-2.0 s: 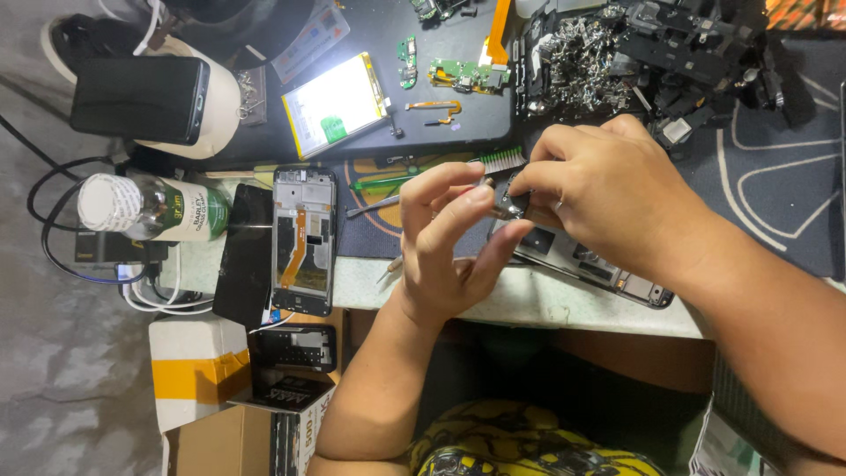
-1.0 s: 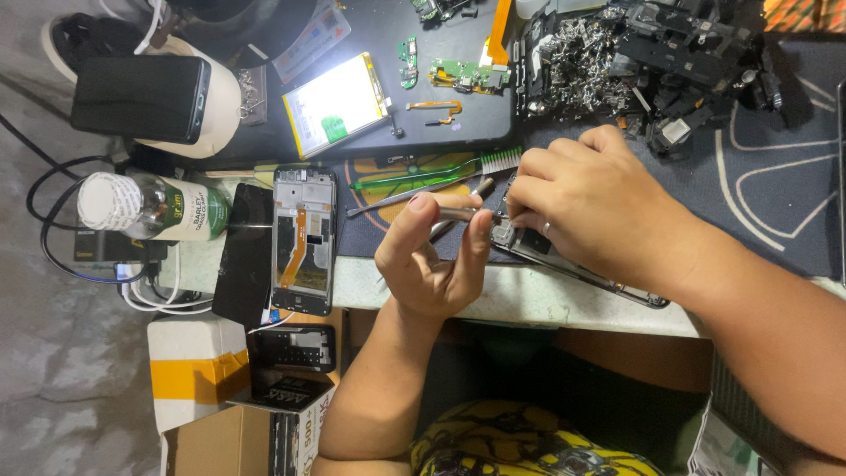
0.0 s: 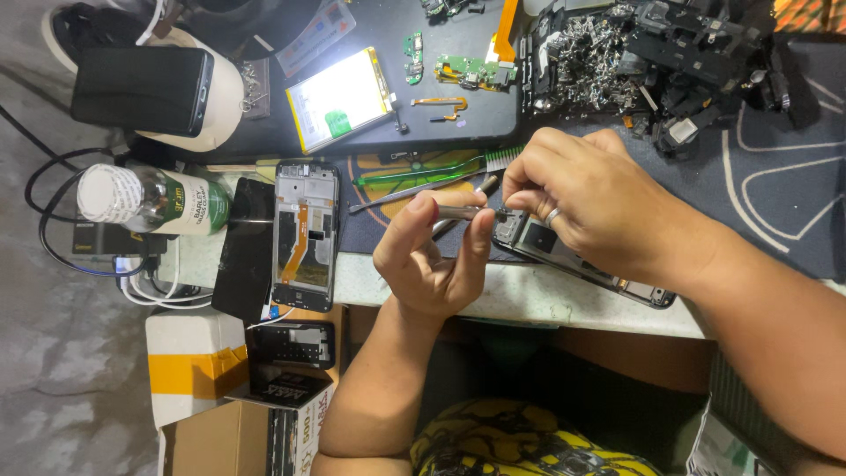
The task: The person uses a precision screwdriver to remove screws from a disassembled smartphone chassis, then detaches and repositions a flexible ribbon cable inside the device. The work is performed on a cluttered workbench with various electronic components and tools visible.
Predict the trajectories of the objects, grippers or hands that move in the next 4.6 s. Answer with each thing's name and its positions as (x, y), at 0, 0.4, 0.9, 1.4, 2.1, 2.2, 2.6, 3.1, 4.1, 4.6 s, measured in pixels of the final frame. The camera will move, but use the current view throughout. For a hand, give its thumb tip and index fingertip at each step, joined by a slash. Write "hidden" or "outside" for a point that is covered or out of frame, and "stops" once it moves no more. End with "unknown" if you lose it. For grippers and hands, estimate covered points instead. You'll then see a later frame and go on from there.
red-capped precision screwdriver: (459, 212) (463, 215) (464, 220) (476, 217) (489, 216) (484, 224) (489, 213) (486, 211) (490, 215) (450, 216)
left hand: (487, 217)/(419, 203) (480, 220)/(423, 209) (482, 221)/(437, 209) (491, 216)/(459, 200) (496, 215)/(468, 204) (514, 218)/(471, 199) (484, 217)/(472, 196) (489, 219)/(476, 200) (497, 213)/(477, 199) (485, 220)/(413, 209)
right hand: (514, 209)/(519, 197) (524, 200)/(504, 197) (536, 214)/(509, 197) (539, 211)/(511, 199) (535, 212)/(509, 197) (534, 213)/(508, 198) (546, 208)/(510, 196) (546, 204)/(509, 195) (552, 207)/(513, 193) (530, 226)/(508, 210)

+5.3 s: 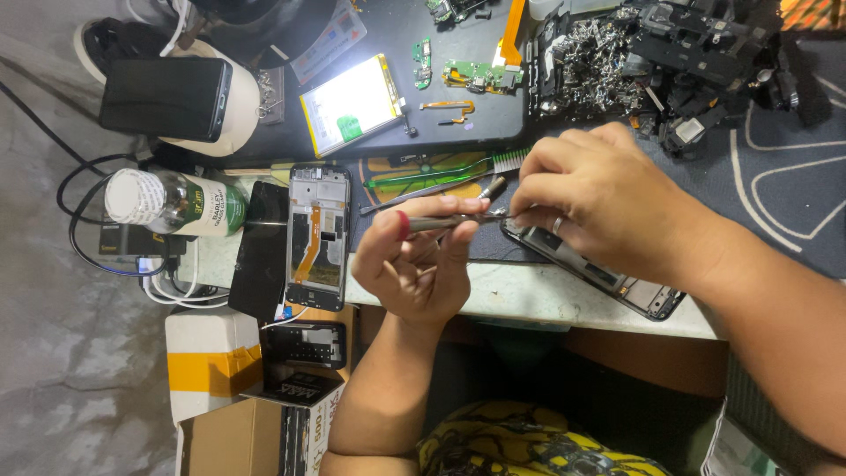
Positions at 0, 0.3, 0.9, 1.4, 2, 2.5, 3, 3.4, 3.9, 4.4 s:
red-capped precision screwdriver: (449, 221) (458, 224) (497, 228) (502, 227) (504, 221) (515, 220) (508, 224) (518, 227) (507, 224) (502, 226)
left hand: (467, 230)/(392, 217) (471, 231)/(407, 217) (507, 227)/(476, 217) (505, 225)/(481, 216) (519, 222)/(486, 206) (534, 238)/(498, 216) (524, 228)/(492, 207) (514, 230)/(503, 221) (511, 226)/(493, 220) (521, 227)/(498, 222)
right hand: (527, 226)/(522, 214) (514, 217)/(513, 208) (550, 207)/(518, 199) (557, 202)/(519, 197) (541, 206)/(522, 198) (541, 207)/(519, 197) (544, 209)/(521, 194) (560, 202)/(525, 192) (547, 202)/(527, 183) (547, 203)/(527, 185)

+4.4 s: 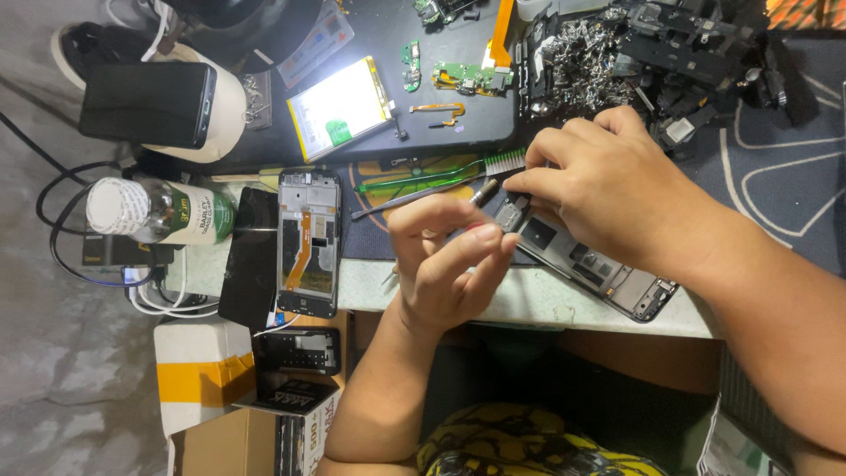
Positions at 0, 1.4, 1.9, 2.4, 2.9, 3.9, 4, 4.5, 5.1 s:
opened smartphone chassis: (586, 258) (587, 261) (589, 264) (587, 265) (587, 265) (564, 269) (567, 274) (573, 292) (574, 283)
red-capped precision screwdriver: (492, 231) (451, 221) (452, 221) (451, 221) (448, 223) (424, 275) (405, 278) (448, 279) (473, 221)
silver metal craft knife: (482, 194) (482, 194) (482, 194) (482, 194) (482, 194) (482, 194) (482, 194) (482, 194) (460, 217)
left hand: (511, 231)/(487, 228) (482, 223)/(410, 218) (483, 220)/(408, 215) (484, 222)/(405, 216) (480, 223)/(397, 212) (470, 264)/(434, 258) (442, 257)/(416, 255) (466, 287)/(457, 268) (451, 236)/(447, 213)
right hand: (536, 207)/(517, 188) (513, 218)/(520, 204) (510, 224)/(511, 217) (508, 235)/(497, 222) (515, 243)/(499, 227) (531, 211)/(529, 185) (533, 215)/(532, 191) (537, 254)/(500, 236) (531, 198)/(536, 192)

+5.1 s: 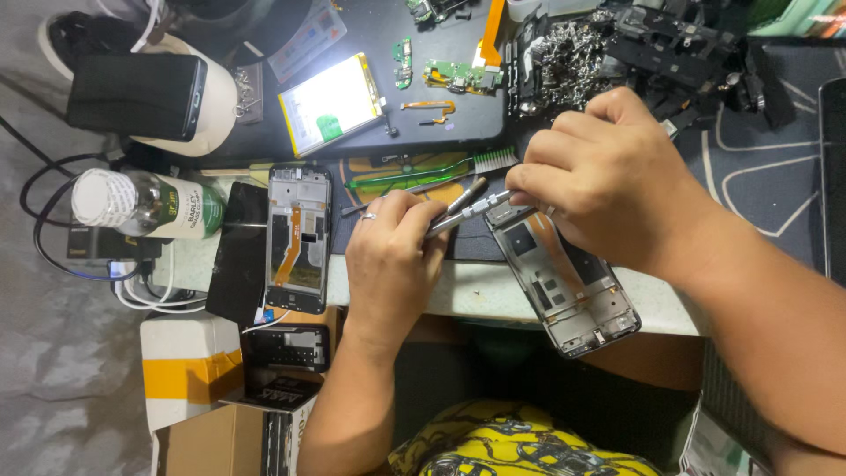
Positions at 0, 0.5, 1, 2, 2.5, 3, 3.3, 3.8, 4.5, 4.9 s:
red-capped precision screwdriver: (465, 214) (467, 216) (466, 219) (404, 227) stops
silver metal craft knife: (452, 209) (379, 195) (452, 261) (389, 306) (425, 280) (452, 289) (433, 277) (441, 288) (453, 311) (470, 320)
left hand: (444, 230)/(439, 206) (383, 193)/(378, 180) (449, 239)/(449, 220) (432, 260)/(419, 232) (450, 268)/(477, 256) (484, 268)/(484, 251) (468, 260)/(464, 245) (476, 270)/(478, 248) (491, 270)/(481, 262) (500, 273)/(490, 265)
right hand: (523, 191)/(527, 185) (526, 195)/(531, 189) (491, 240)/(476, 197) (536, 210)/(527, 193) (545, 196)/(524, 178) (558, 192)/(535, 178) (597, 163)/(542, 141) (602, 140)/(577, 115) (519, 218)/(510, 194) (517, 216)/(509, 193)

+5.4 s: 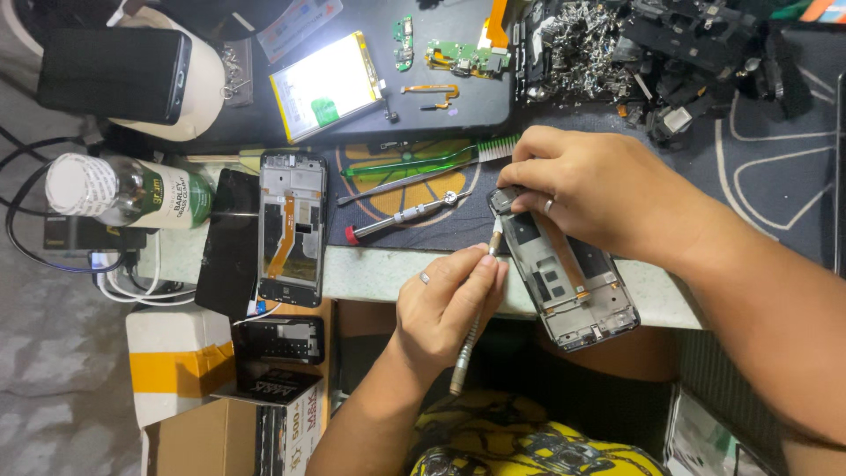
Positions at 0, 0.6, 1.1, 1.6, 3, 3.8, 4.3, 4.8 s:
silver metal craft knife: (477, 309) (492, 310) stops
left hand: (501, 260)/(490, 255) (512, 274)/(503, 261) (498, 273)/(499, 250) (508, 268)/(505, 258) (510, 257)/(498, 273) (511, 260)/(500, 271) (511, 258)/(498, 273) (514, 272)/(495, 279)

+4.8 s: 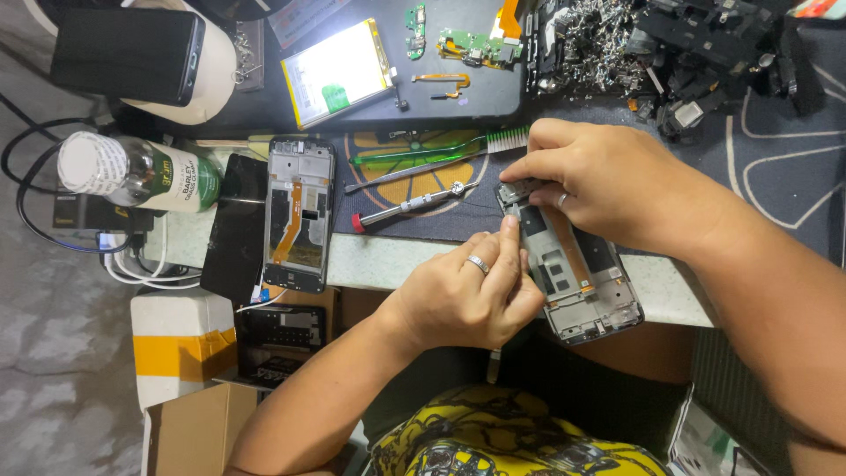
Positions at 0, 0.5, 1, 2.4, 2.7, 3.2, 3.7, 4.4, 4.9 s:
opened smartphone chassis: (568, 257) (565, 255) (564, 250) (571, 269) (546, 277) (535, 276) stops
silver metal craft knife: (502, 299) (499, 294) (446, 291) (488, 271) (469, 276) (455, 271) (455, 272) (493, 314) (504, 312)
left hand: (522, 263)/(502, 270) (513, 253)/(501, 258) (484, 236)/(474, 234) (535, 233)/(526, 226) (519, 242)/(507, 236) (505, 247)/(494, 236) (508, 248)/(497, 237) (514, 270)/(511, 258) (526, 268)/(517, 267)
right hand: (535, 203)/(510, 178) (529, 199)/(510, 176) (572, 172)/(553, 143) (562, 199)/(539, 158) (547, 216)/(525, 177) (548, 215)/(531, 172) (544, 222)/(536, 180) (547, 224)/(532, 181) (550, 227)/(536, 182)

